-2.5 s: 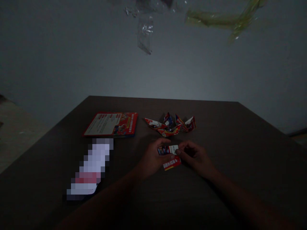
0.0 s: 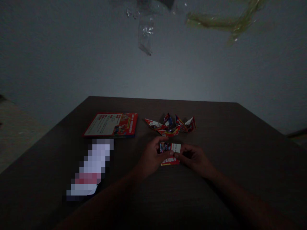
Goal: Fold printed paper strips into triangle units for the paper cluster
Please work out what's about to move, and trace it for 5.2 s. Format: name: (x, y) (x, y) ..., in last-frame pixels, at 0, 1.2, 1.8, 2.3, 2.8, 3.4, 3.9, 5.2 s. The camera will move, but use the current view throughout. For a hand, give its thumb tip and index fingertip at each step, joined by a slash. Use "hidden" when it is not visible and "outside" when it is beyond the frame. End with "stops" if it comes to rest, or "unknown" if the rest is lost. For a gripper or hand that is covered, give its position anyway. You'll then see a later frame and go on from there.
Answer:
red and white printed folded paper: (170, 154) (173, 150) (173, 149) (172, 146) (172, 148) (171, 147) (175, 150) (173, 151)
left hand: (174, 152)/(169, 141) (174, 153)/(174, 147) (169, 146)/(169, 144) (167, 144)/(168, 147) (170, 148)/(170, 151) (168, 145)/(167, 150) (172, 150)/(172, 151) (168, 143)/(168, 153)
right hand: (175, 154)/(181, 159) (177, 153)/(180, 156) (176, 153)/(176, 155) (177, 151)/(182, 158) (177, 151)/(181, 158) (176, 151)/(180, 157) (176, 151)/(176, 154) (176, 151)/(178, 158)

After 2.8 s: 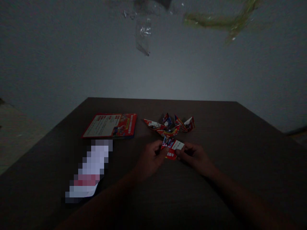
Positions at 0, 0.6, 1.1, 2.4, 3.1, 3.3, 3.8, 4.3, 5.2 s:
red and white printed folded paper: (172, 148) (171, 147) (174, 150) (172, 151) (172, 151) (172, 147) (172, 155) stops
left hand: (169, 148)/(169, 151) (167, 145)/(167, 150) (171, 150)/(172, 151) (168, 143)/(168, 153) (168, 150)/(171, 143) (165, 149)/(166, 136) (172, 163)/(174, 155) (177, 172)/(176, 157) (178, 168)/(177, 159)
right hand: (177, 151)/(181, 157) (176, 151)/(180, 157) (176, 151)/(176, 154) (175, 150)/(178, 158) (175, 151)/(176, 154) (178, 148)/(177, 137) (176, 154)/(174, 154) (177, 153)/(175, 154) (180, 164)/(176, 154)

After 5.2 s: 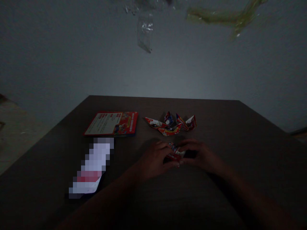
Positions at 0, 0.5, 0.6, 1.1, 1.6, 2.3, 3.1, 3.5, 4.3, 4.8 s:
left hand: (179, 166)/(178, 158) (174, 162)/(170, 157) (170, 159)/(167, 158) (164, 155)/(161, 158) (166, 152)/(161, 154) (170, 156)/(163, 154) (174, 152)/(173, 154) (174, 150)/(173, 153) (171, 148)/(168, 152) (171, 148)/(165, 152)
right hand: (181, 162)/(177, 153) (179, 158)/(176, 157) (179, 158)/(176, 158) (178, 155)/(178, 157) (175, 150)/(179, 154) (175, 150)/(179, 153) (177, 153)/(176, 156) (179, 151)/(179, 143) (181, 148)/(181, 148) (178, 151)/(176, 141)

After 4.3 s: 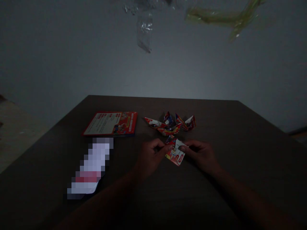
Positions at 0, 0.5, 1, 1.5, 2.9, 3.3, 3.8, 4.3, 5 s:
red and white printed folded paper: (175, 151) (176, 151) (176, 152) (177, 154) (173, 153) (173, 148) (174, 147) (175, 146) (178, 145)
left hand: (170, 148)/(167, 152) (171, 148)/(164, 151) (173, 149)/(171, 141) (174, 151)/(174, 144) (172, 149)/(170, 139) (168, 143)/(166, 135) (167, 142)/(168, 139) (167, 143)/(167, 140) (172, 148)/(169, 133)
right hand: (181, 148)/(181, 148) (177, 151)/(176, 141) (177, 154)/(175, 154) (178, 153)/(178, 158) (179, 150)/(179, 161) (180, 146)/(178, 156) (180, 145)/(180, 155) (181, 144)/(183, 155) (181, 147)/(180, 152)

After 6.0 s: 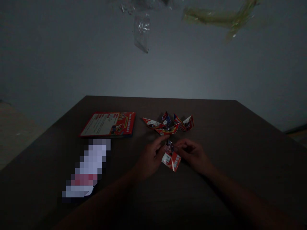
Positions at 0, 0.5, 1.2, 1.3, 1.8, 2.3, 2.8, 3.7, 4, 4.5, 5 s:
red and white printed folded paper: (171, 157) (174, 155) (173, 151) (175, 150) (176, 151) (174, 144) (174, 145) (173, 142) (174, 143) (173, 144) (176, 144)
left hand: (167, 148)/(169, 137) (171, 162)/(177, 148) (169, 154)/(174, 141) (170, 156)/(174, 143) (170, 158)/(174, 148) (169, 152)/(172, 152) (171, 157)/(177, 150) (166, 147)/(168, 152) (166, 147)/(167, 152) (165, 148)/(166, 152) (168, 148)/(166, 153)
right hand: (174, 150)/(174, 148) (179, 147)/(176, 145) (180, 155)/(176, 148) (180, 154)/(177, 147) (182, 155)/(180, 149) (182, 152)/(178, 149) (182, 156)/(179, 150) (181, 149)/(178, 147) (184, 146)/(180, 151) (183, 146)/(180, 152) (182, 146)/(184, 153)

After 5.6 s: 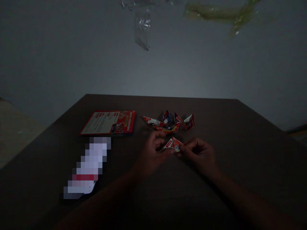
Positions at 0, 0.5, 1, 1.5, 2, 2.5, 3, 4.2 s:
red and white printed folded paper: (173, 145) (173, 144) (174, 143) (173, 140) (170, 144) (173, 149) (173, 151) (183, 161)
left hand: (174, 150)/(166, 138) (173, 149)/(166, 143) (172, 147)/(162, 144) (164, 145)/(163, 145) (170, 153)/(168, 132) (173, 157)/(172, 140) (172, 158)/(172, 150) (173, 156)/(171, 162)
right hand: (181, 146)/(186, 152) (176, 152)/(178, 140) (181, 147)/(182, 139) (184, 142)/(180, 135) (179, 143)/(176, 141) (175, 156)/(174, 145) (176, 158)/(173, 148) (178, 165)/(175, 160)

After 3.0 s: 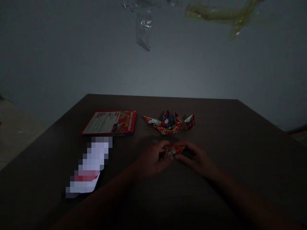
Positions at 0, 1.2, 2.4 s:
red and white printed folded paper: (174, 150) (185, 161) (174, 154)
left hand: (174, 158)/(173, 149) (175, 155)/(173, 162) (173, 150)/(172, 161)
right hand: (177, 157)/(174, 148) (179, 164)/(176, 160) (183, 152)/(183, 164)

